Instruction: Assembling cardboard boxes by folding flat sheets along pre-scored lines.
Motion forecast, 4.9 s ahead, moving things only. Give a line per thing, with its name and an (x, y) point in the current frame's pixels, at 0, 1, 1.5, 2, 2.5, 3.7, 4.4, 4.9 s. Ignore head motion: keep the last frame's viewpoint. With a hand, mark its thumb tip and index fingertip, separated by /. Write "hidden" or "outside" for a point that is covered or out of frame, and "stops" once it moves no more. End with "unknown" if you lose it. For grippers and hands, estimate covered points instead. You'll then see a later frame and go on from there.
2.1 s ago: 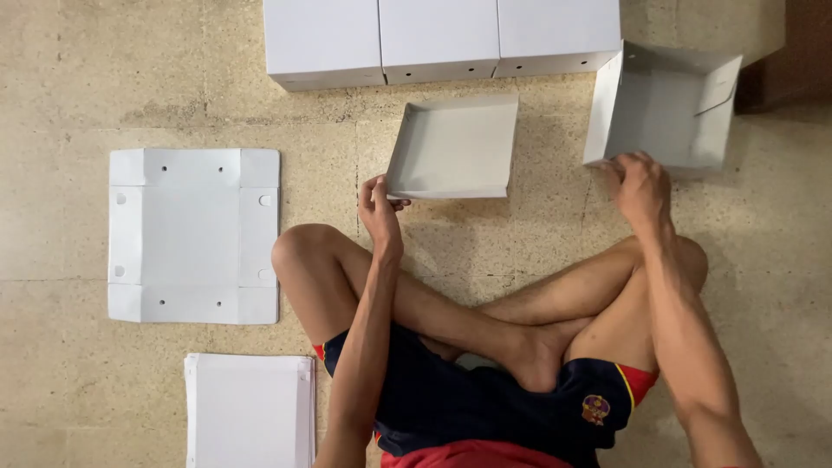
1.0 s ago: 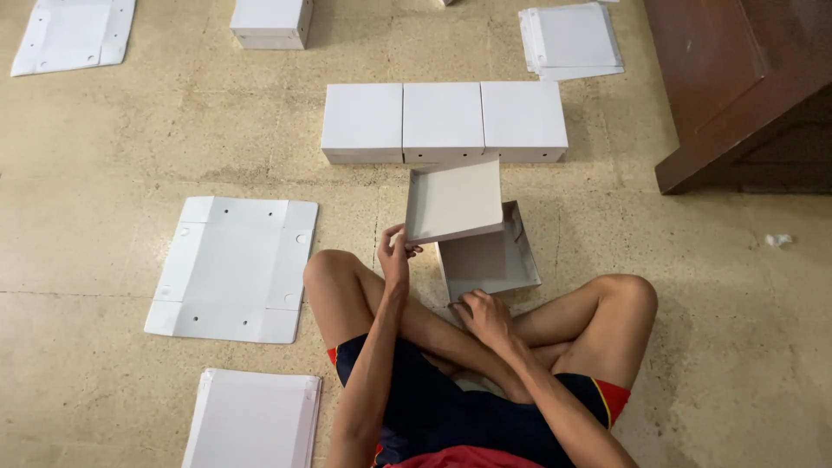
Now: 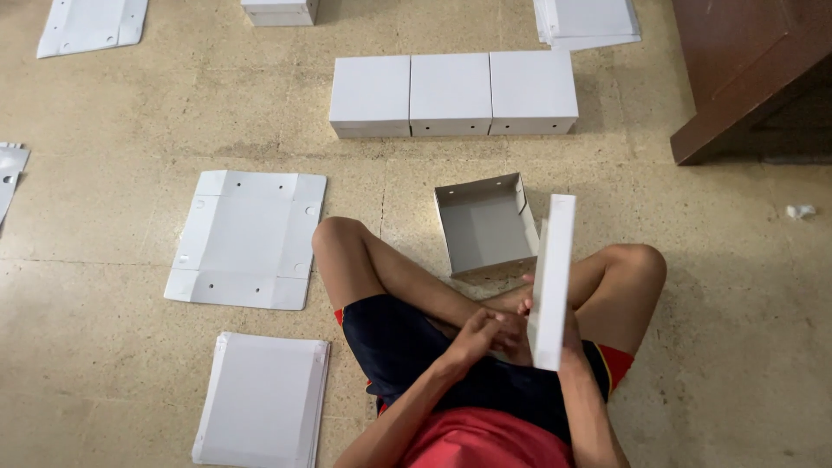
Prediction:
shallow white cardboard box lid: (554, 281) (487, 212) (490, 207) (493, 208) (492, 209) (495, 192) (499, 197) (500, 204)
deep white cardboard box base: (485, 225) (485, 225) (485, 225) (485, 225) (485, 225) (510, 210) (511, 216) hidden
left hand: (505, 318)/(505, 318) (453, 234)/(446, 238) (452, 227)/(446, 228) (458, 228)/(450, 222) (455, 244)/(451, 248) (449, 227)/(447, 232) (455, 230)/(453, 236) (456, 238)/(453, 242)
right hand: (552, 291)/(525, 276) (530, 210)/(538, 206) (538, 216)/(536, 219) (541, 224)/(540, 235) (540, 229)/(538, 244) (540, 221)/(544, 232) (543, 234)/(547, 245) (542, 242)/(543, 258)

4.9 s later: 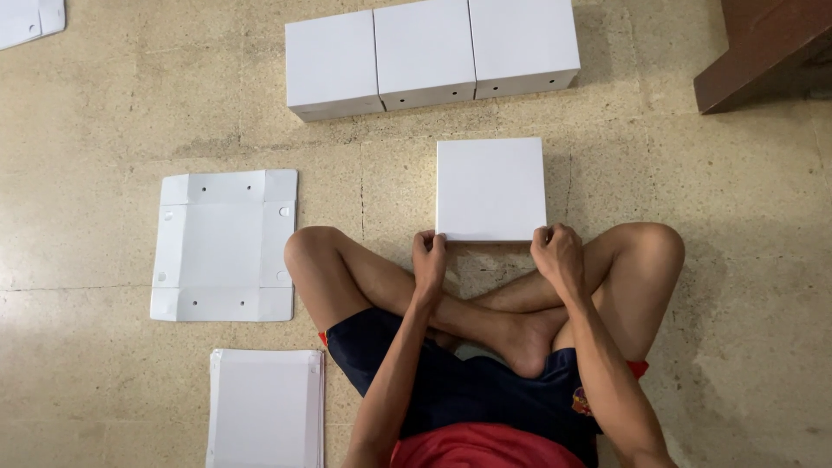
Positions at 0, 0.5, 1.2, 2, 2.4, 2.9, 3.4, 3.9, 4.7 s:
shallow white cardboard box lid: (490, 190) (487, 186) (487, 182) (492, 185) (512, 191) (554, 179) (595, 148) (644, 121) (636, 46)
left hand: (442, 236)/(440, 237) (444, 209)/(434, 202) (438, 151)/(433, 134) (441, 154)/(443, 149) (470, 209)/(454, 195) (508, 214)/(498, 184) (527, 222)/(522, 195) (520, 219)/(521, 198) (517, 214)/(519, 191)
right hand: (540, 230)/(542, 244) (501, 224)/(533, 192) (486, 163)/(513, 134) (472, 216)/(477, 188) (506, 214)/(515, 184) (520, 216)/(545, 185) (556, 175)/(601, 146) (609, 141)/(657, 120) (608, 70)/(648, 42)

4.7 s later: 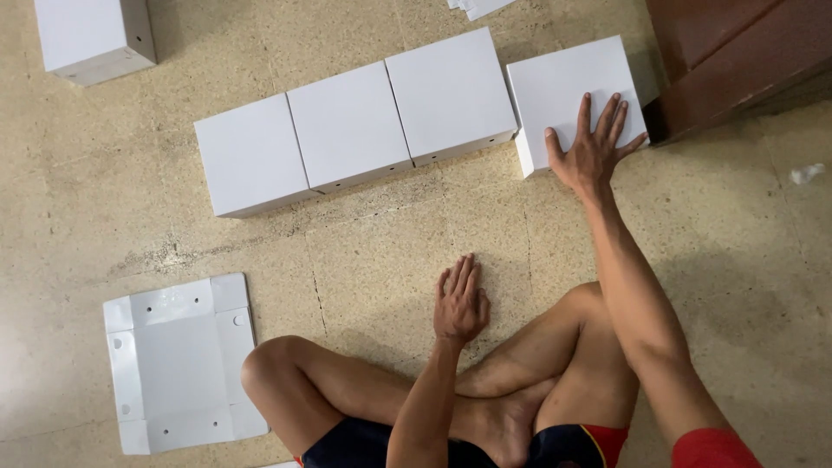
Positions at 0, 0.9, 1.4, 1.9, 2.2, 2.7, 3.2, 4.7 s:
shallow white cardboard box lid: (576, 104) (562, 60) (562, 60) (560, 66) (560, 66) (560, 66) (560, 66) hidden
left hand: (481, 293)/(480, 266) (482, 292)/(478, 264) (483, 293)/(480, 265) (485, 297)/(482, 268) (481, 295)/(478, 266) (473, 302)/(464, 274) (469, 311)/(458, 278) (248, 408)/(217, 439)
right hand: (550, 132)/(587, 97) (533, 87)/(573, 49) (533, 87)/(574, 49) (547, 132)/(596, 114) (515, 169)/(553, 154) (478, 259)/(495, 232) (471, 273)/(490, 241) (231, 327)/(229, 279)

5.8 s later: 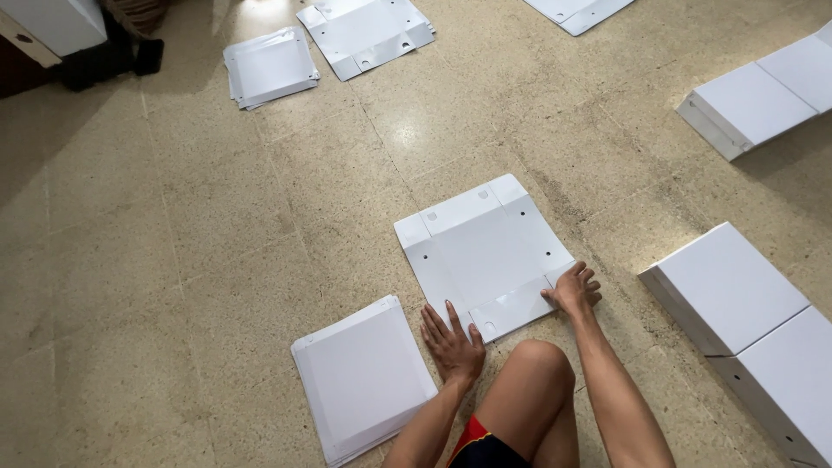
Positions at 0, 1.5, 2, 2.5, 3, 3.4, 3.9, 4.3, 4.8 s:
flat die-cut cardboard sheet with holes: (487, 256) (485, 258) (485, 255) (486, 258) (479, 257) (476, 251) (481, 251) (569, 281) outside
right hand: (540, 292)/(582, 268) (552, 292)/(586, 267) (556, 269)/(569, 249) (546, 247)/(548, 245) (527, 240)/(547, 258) (526, 247)/(528, 250) (530, 252)/(530, 278) (652, 304)/(645, 330) outside

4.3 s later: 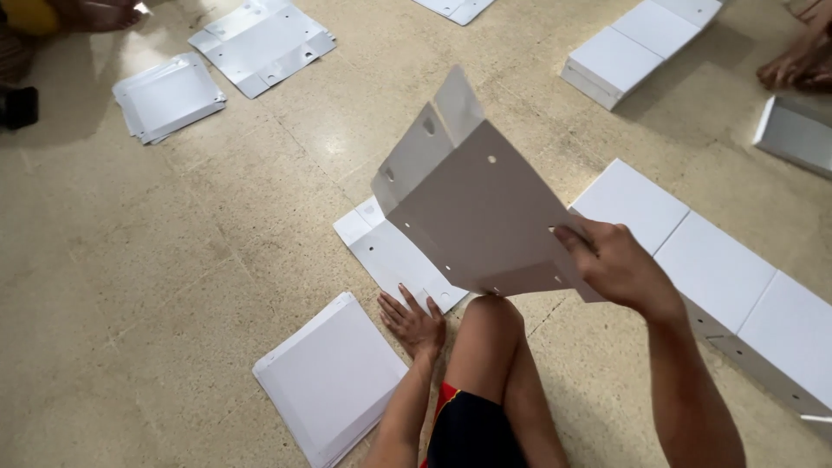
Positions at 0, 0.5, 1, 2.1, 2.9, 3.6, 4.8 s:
flat die-cut cardboard sheet with holes: (484, 214) (698, 297) (645, 388) (639, 386) (642, 388) (656, 393) (623, 379)
left hand: (431, 299)/(400, 287) (427, 302)/(397, 287) (434, 306)/(406, 290) (442, 295)/(439, 283) (538, 364)/(532, 359) (576, 382)/(566, 379) (555, 419)/(555, 411)
right hand: (559, 224)/(561, 250) (807, 414)/(810, 386) outside/(618, 443) outside/(624, 442) outside outside outside

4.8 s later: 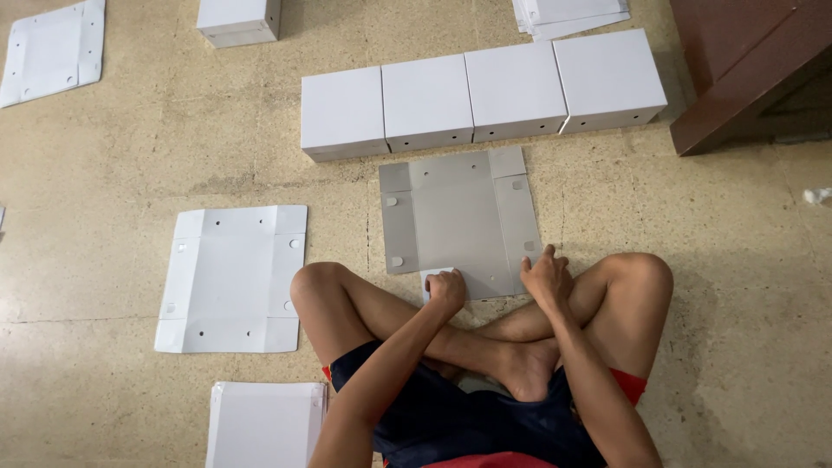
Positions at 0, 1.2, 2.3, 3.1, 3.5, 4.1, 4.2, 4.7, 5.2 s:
flat die-cut cardboard sheet with holes: (459, 222) (458, 220) (456, 218) (451, 215) (451, 215) (452, 217) (453, 217) (453, 216) (438, 218)
left hand: (454, 291)/(450, 285) (449, 280)/(449, 281) (468, 278)/(459, 270) (489, 272)/(477, 246) (487, 273)/(476, 246) (488, 273)/(477, 245) (488, 273)/(477, 244) (488, 273)/(478, 244) (486, 275)/(484, 234)
right hand: (524, 260)/(550, 250) (494, 275)/(498, 285) (484, 297)/(491, 262) (506, 256)/(521, 241) (519, 246)/(538, 236) (522, 248)/(542, 238) (528, 246)/(544, 239) (526, 237)/(525, 241) (477, 268)/(488, 252)

